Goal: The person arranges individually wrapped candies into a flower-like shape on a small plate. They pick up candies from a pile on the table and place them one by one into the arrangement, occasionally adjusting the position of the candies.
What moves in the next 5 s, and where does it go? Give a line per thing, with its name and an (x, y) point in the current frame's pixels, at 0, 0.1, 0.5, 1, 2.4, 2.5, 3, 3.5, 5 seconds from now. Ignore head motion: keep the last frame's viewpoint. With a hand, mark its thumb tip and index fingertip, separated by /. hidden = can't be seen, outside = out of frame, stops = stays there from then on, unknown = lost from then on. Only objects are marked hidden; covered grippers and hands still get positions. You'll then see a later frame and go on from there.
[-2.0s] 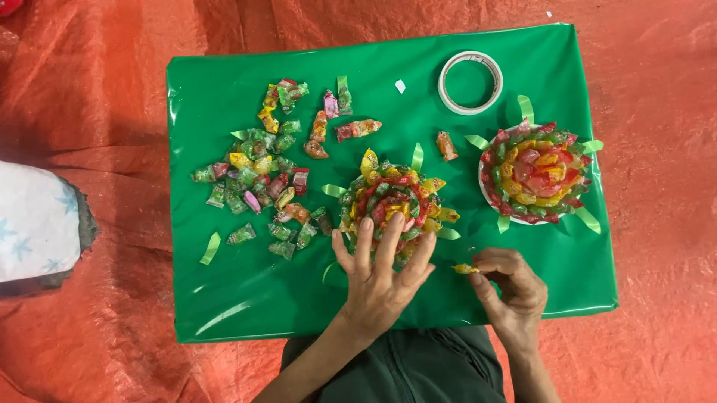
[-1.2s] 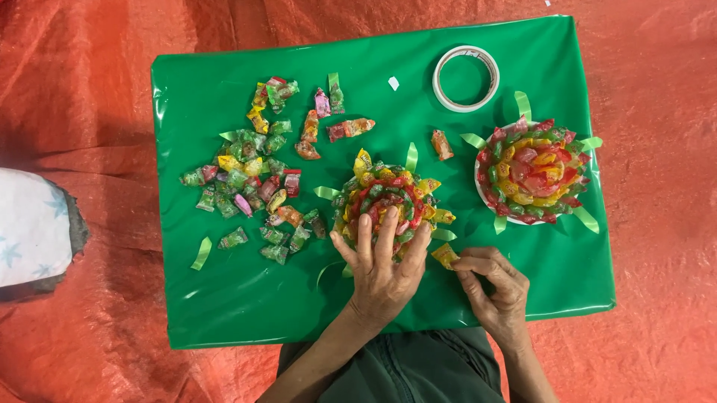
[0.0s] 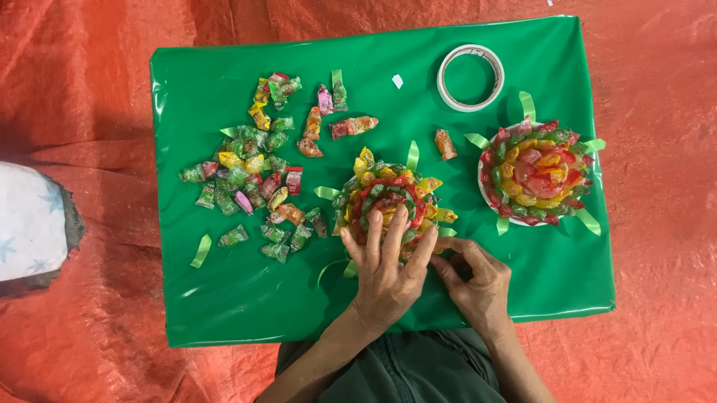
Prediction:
candy flower arrangement with yellow outer petals: (388, 206) (388, 206) (388, 206) (388, 215) (389, 219) stops
yellow wrapped candy: (440, 246) (441, 246) (435, 247) (435, 241) (438, 233) (437, 233) (439, 230) (439, 230) (438, 206)
left hand: (414, 246)/(437, 229) (415, 249)/(439, 230) (304, 192)/(276, 158) (327, 189)/(324, 161) (328, 218)/(324, 177) (329, 219)/(326, 177) (330, 221)/(325, 179) (332, 220)/(325, 182) (213, 174)/(217, 161)
right hand: (429, 258)/(435, 243) (428, 258)/(436, 243) (433, 256)/(438, 241) (435, 251)/(439, 236) (443, 240)/(446, 226) (443, 240)/(446, 226) (448, 240)/(450, 221) (450, 242)/(454, 228) (470, 240)/(466, 229)

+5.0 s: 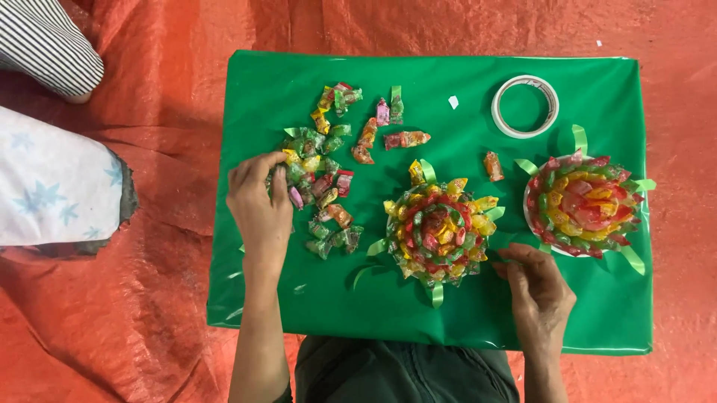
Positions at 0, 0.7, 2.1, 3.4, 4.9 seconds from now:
yellow wrapped candy: (291, 157) (286, 162) (453, 333) (490, 298) (507, 292)
left hand: (280, 168)/(286, 157) (269, 155)/(271, 154) (448, 340)/(457, 322) (470, 292)/(457, 270) (367, 229)/(361, 198)
right hand: (513, 262)/(510, 251) (543, 275)/(535, 269) (469, 341)/(467, 331) (503, 314)/(506, 308) (529, 299)/(524, 295)

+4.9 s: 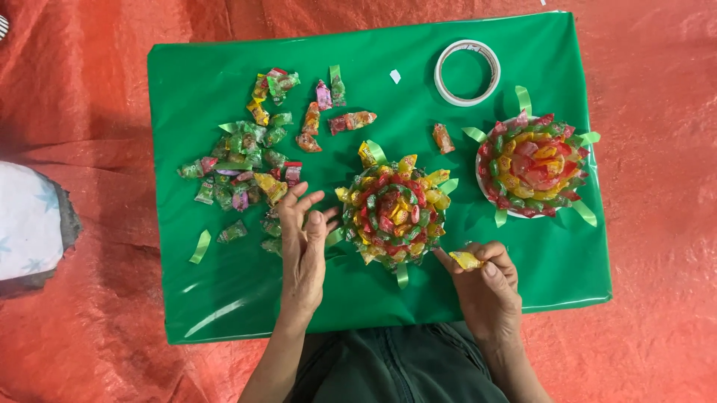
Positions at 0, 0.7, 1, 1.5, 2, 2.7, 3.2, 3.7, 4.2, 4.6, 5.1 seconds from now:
yellow wrapped candy: (466, 261) (478, 231) (476, 222) (483, 236) (483, 229) (473, 222) (466, 222) (456, 220) (457, 221) (456, 219) (450, 219)
left hand: (314, 219)/(308, 187) (327, 241)/(317, 208) (335, 252)/(324, 219) (445, 200)/(448, 174) (524, 208)/(451, 221) (509, 206)/(450, 212) (507, 211)/(455, 214) (459, 180)/(452, 190) (441, 175)/(456, 180) (462, 171)/(460, 185) (463, 172)/(462, 182)
right hand: (485, 266)/(482, 262) (499, 239)/(495, 233) (497, 229)/(495, 222) (499, 242)/(502, 241) (491, 234)/(503, 228) (479, 221)/(489, 216) (467, 218)/(477, 223) (461, 224)/(467, 222) (461, 224)/(469, 217) (460, 225)/(465, 214) (457, 222)/(458, 212)

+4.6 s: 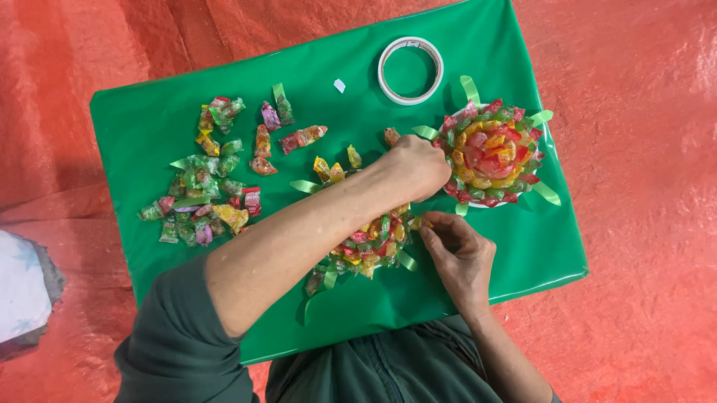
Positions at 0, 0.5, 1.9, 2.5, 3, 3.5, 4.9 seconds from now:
right hand: (422, 228)/(425, 216) (418, 225)/(417, 216) (415, 227)/(416, 217) (413, 226)/(417, 214) (410, 226)/(413, 217) (408, 223)/(409, 216) (435, 231)/(422, 213)

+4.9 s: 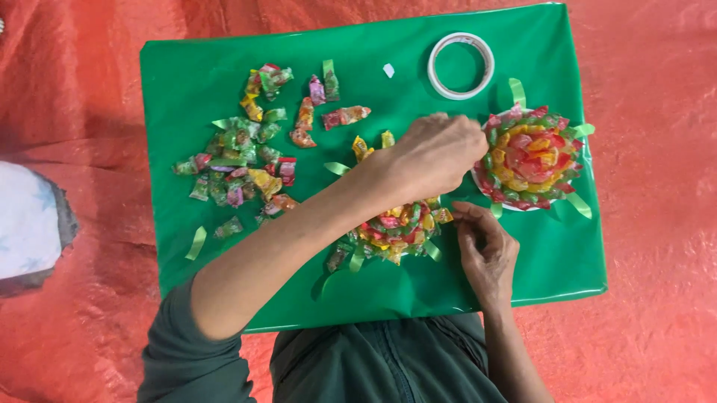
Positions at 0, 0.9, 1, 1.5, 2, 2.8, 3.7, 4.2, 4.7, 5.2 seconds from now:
yellow wrapped candy: (264, 182) (264, 182) (264, 182) (264, 182) (264, 182) (264, 182) (242, 224) (252, 219) hidden hidden
dark green wrapped candy: (337, 257) (337, 257) (337, 257) (325, 253) (326, 254) (287, 231) (287, 231) (287, 231) (287, 231) hidden
left hand: (464, 162)/(459, 171) (322, 252)/(317, 243) (333, 262)/(324, 253) (315, 262)/(308, 257) (338, 263)/(322, 247) (263, 192)/(238, 166) (229, 221)/(232, 204) (283, 218)/(273, 198) (274, 228)/(252, 204) (239, 216)/(238, 212)

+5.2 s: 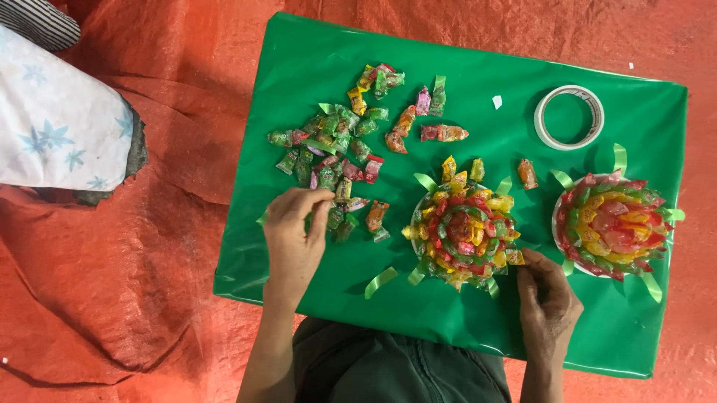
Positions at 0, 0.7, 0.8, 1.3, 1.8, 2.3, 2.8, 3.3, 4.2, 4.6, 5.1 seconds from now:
yellow wrapped candy: hidden hidden hidden hidden hidden hidden hidden hidden hidden (327, 140) (329, 156)
left hand: (331, 200)/(332, 195) (266, 182)/(265, 174) (278, 174)/(272, 163) (285, 180)/(287, 175) (315, 156)/(316, 155) (278, 157)/(288, 153) (281, 191)/(292, 179) (340, 149)/(326, 113) (329, 131)/(351, 141) (321, 143)/(329, 125) (335, 161)/(330, 143)

